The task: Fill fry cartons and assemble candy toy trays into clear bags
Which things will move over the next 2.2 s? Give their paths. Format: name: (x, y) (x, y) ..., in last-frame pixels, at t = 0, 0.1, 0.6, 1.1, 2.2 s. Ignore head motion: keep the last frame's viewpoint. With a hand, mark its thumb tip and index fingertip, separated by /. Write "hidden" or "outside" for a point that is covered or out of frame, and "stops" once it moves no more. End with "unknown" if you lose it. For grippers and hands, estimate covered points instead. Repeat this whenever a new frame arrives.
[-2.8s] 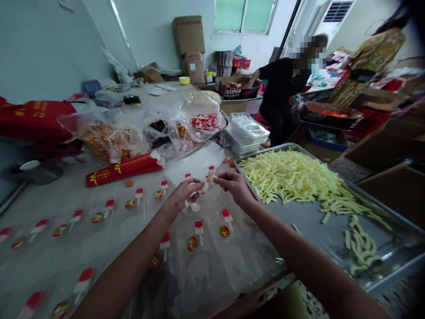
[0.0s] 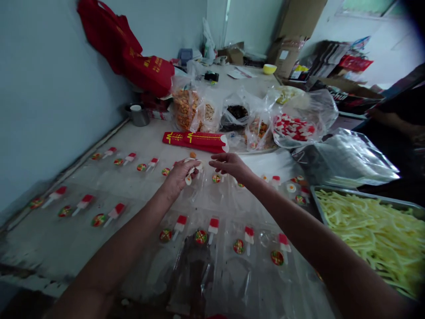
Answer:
handful of fried-egg candies: (193, 173) (193, 172) (188, 172) (174, 162) (157, 174)
fried-egg candy: hidden (204, 164) (207, 167) (211, 169) hidden
left hand: (202, 161)/(199, 162) (205, 161)/(203, 161) (193, 166)/(193, 162) (184, 153)/(181, 151) (168, 161)/(164, 165)
right hand: (210, 163)/(211, 161) (207, 163)/(209, 162) (215, 173)/(212, 174) (196, 154)/(196, 152) (190, 161)/(190, 163)

